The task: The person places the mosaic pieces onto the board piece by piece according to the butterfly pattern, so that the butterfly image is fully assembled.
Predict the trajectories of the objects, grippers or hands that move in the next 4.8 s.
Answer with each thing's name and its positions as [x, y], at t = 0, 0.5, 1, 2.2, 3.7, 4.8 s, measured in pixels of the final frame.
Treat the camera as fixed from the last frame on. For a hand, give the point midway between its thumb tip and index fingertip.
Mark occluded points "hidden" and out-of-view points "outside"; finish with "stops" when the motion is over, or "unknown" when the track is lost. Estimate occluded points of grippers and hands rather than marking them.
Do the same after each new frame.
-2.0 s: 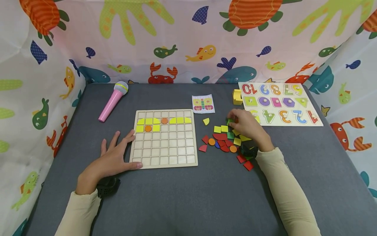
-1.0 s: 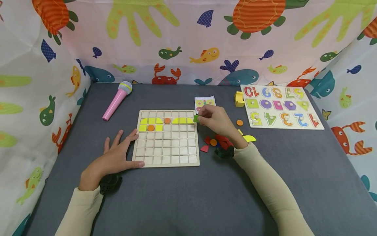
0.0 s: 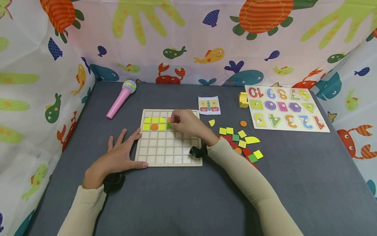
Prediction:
right hand: [174, 125] [173, 125] [172, 126] [188, 122] [213, 125] [221, 129]

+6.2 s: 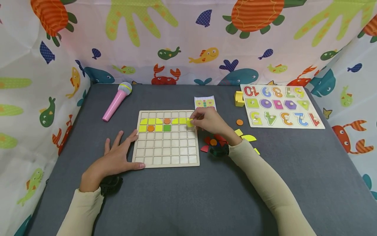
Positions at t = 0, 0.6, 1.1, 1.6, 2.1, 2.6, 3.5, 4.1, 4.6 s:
yellow square tile: [190, 123] [175, 126] stops
right hand: [192, 122] [179, 125] [178, 127] [177, 127] [178, 127] [192, 126] [235, 116] [238, 122] [239, 123]

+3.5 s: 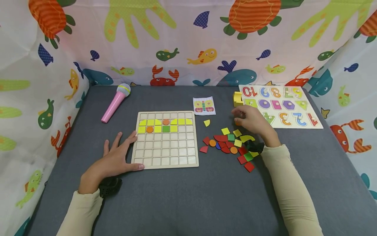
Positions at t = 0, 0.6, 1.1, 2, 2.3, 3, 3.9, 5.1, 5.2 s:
orange round tile: [238, 123] [238, 122] [239, 123] [202, 123] [191, 125] [181, 128] stops
right hand: [233, 117] [237, 123] [237, 123] [206, 123] [194, 124] [184, 128] [187, 129] [213, 123] [215, 124]

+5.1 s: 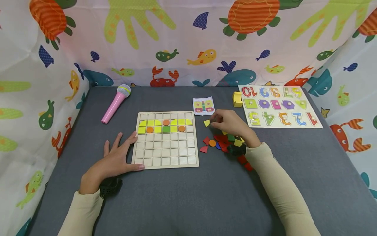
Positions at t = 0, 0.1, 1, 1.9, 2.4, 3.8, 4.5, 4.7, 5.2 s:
yellow square tile: [224, 132] [224, 132] [225, 131] [220, 129] [205, 130] [189, 128] stops
right hand: [213, 123] [215, 124] [225, 132] [218, 128] [207, 129] [192, 127] [191, 128] [192, 128] [202, 128]

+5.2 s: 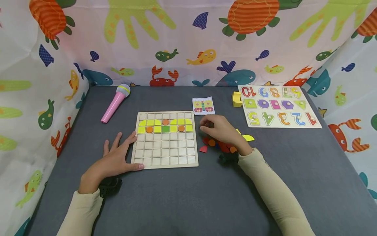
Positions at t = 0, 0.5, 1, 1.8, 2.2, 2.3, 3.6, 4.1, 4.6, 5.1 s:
yellow quarter-circle tile: [206, 123] [206, 123] [206, 123] [206, 127] [200, 129] [193, 129] [140, 136] stops
right hand: [201, 127] [212, 124] [207, 124] [207, 128] [200, 128] [194, 129] [145, 134] [145, 134] [145, 134] [155, 134]

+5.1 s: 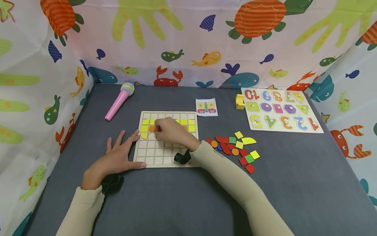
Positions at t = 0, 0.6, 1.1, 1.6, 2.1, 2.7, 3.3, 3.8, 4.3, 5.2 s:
yellow square tile: [239, 135] [239, 135] [239, 135] [238, 135] [238, 134] [238, 133] [210, 135] [181, 137] [158, 133] [150, 136]
right hand: [159, 133] [198, 131] [231, 132] [237, 134] [237, 134] [236, 132] [209, 134] [181, 137] [160, 133] [153, 134]

